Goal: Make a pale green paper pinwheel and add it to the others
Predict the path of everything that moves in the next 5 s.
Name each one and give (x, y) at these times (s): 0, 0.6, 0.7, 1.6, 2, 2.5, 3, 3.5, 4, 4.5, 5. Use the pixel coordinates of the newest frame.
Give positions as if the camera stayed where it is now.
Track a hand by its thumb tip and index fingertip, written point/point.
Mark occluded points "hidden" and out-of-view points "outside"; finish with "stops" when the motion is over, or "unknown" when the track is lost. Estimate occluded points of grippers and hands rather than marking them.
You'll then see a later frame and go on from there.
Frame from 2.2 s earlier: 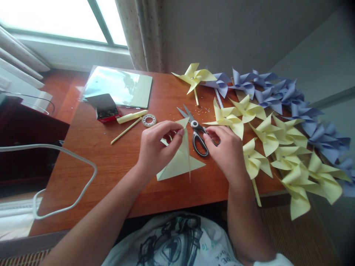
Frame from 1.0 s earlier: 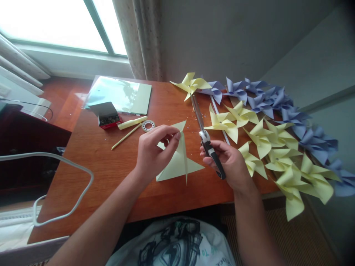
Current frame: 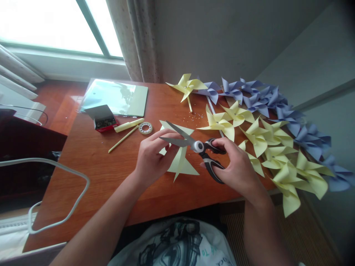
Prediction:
pale green paper square: (179, 155) (179, 157) (179, 156) (172, 157) (169, 166) (176, 162) (177, 167) (174, 169) (172, 169) (179, 152) (183, 148)
black and white scissors: (199, 147) (199, 148) (199, 148) (196, 125) (198, 129) (202, 134) (197, 136) (198, 136) (198, 137) (220, 127) (229, 129)
left hand: (179, 143)/(185, 144) (180, 143)/(186, 145) (180, 143)/(186, 145) (172, 134)/(172, 135) (178, 138)/(178, 136) (181, 140)/(177, 141) (190, 149)/(183, 150) (188, 148)/(185, 147) (191, 146)/(185, 151) (163, 126)/(165, 121) (165, 127)/(161, 121)
right hand: (202, 163)/(210, 147) (208, 161)/(211, 148) (209, 161)/(211, 148) (203, 132)/(192, 143) (200, 140)/(199, 149) (196, 151)/(200, 148) (183, 155)/(193, 145) (183, 154)/(194, 146) (184, 155)/(193, 147) (199, 142)/(204, 138) (204, 140)/(210, 139)

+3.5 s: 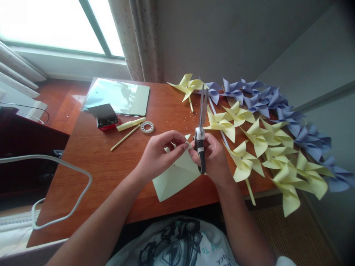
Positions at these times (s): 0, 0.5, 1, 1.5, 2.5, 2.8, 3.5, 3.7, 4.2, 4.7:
pale green paper square: (175, 168) (174, 167) (181, 151) (185, 147) (165, 145) (165, 149) (169, 153) (169, 154) (169, 155) (172, 162)
black and white scissors: (200, 135) (200, 136) (221, 127) (230, 129) (201, 123) (195, 132) (192, 133) (192, 133) (192, 134) (187, 127)
left hand: (189, 146)/(187, 146) (192, 145)/(187, 150) (166, 125)/(167, 120) (167, 126)/(163, 120) (154, 125)/(155, 125) (156, 126)/(158, 125) (167, 129)/(166, 129) (168, 129)/(168, 129) (170, 130)/(170, 131) (178, 138)/(178, 139)
right hand: (185, 153)/(195, 145) (185, 154)/(194, 146) (200, 141)/(205, 138) (206, 139)/(211, 138) (204, 142)/(206, 137) (200, 147)/(201, 142) (202, 150)/(200, 139) (203, 152)/(201, 140) (204, 153)/(200, 143) (191, 136)/(187, 132)

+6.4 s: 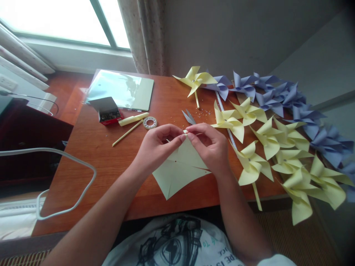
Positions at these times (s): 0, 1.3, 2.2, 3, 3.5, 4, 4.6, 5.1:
left hand: (190, 139)/(186, 139) (186, 137)/(186, 139) (186, 138)/(185, 140) (183, 138)/(184, 141) (182, 139)/(184, 140) (184, 138)/(184, 139) (179, 136)/(181, 137) (180, 136)/(181, 138)
right hand: (189, 135)/(185, 133) (187, 136)/(184, 136) (188, 136)/(186, 136) (187, 137)/(185, 140) (188, 137)/(185, 140) (188, 136)/(187, 138) (186, 138)/(181, 137) (187, 137)/(183, 136)

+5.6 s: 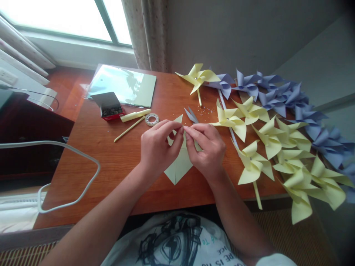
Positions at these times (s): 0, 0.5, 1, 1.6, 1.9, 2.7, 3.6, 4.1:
pale green paper square: (180, 154) (179, 152) (178, 154) (177, 156) (175, 155) (175, 154) (175, 146) (173, 146)
black and white scissors: (196, 122) (196, 122) (196, 122) (196, 122) (198, 128) (211, 122) (192, 134) (193, 135)
right hand: (189, 136)/(181, 129) (190, 135)/(182, 129) (189, 134)/(189, 132) (192, 133)/(193, 133) (206, 145)/(209, 136) (204, 146)/(203, 139) (192, 154)/(199, 140) (195, 152)/(201, 141)

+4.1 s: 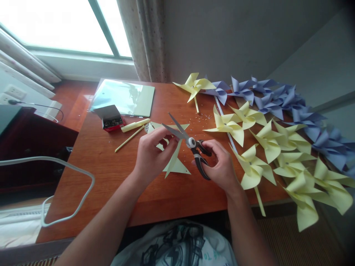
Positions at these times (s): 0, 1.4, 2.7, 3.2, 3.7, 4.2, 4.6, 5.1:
pale green paper square: (172, 155) (166, 153) (171, 162) (174, 166) (173, 167) (185, 161) (189, 148) (189, 147)
black and white scissors: (191, 143) (203, 133) (198, 137) (195, 133) stops
left hand: (178, 139)/(183, 138) (183, 139)/(178, 139) (185, 140)/(179, 144) (184, 142)/(183, 141) (188, 144)/(185, 147) (183, 138)/(181, 141) (174, 132)/(175, 128) (175, 132)/(176, 125)
right hand: (194, 159)/(200, 148) (201, 152)/(205, 145) (202, 145)/(201, 141) (188, 145)/(187, 143) (189, 145)/(189, 147) (206, 138)/(206, 141) (219, 134)/(218, 135) (219, 135)/(219, 136)

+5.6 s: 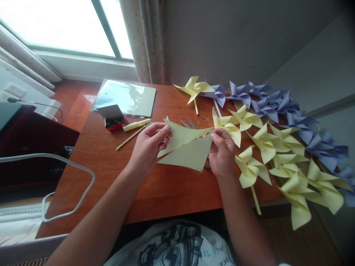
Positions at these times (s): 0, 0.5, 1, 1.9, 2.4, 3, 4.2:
pale green paper square: (187, 145) (175, 143) (174, 143) (176, 162) (176, 160) (176, 166) (175, 166)
left hand: (174, 128)/(169, 130) (167, 124)/(161, 125) (167, 125)/(161, 126) (186, 146)/(185, 147) (182, 140)/(180, 142) (187, 146)/(188, 148) (189, 145)/(188, 148)
right hand: (212, 134)/(212, 136) (203, 134)/(203, 136) (201, 135)/(202, 137) (192, 141)/(191, 138) (192, 141)/(189, 140) (191, 144)/(190, 143) (191, 146)/(188, 146)

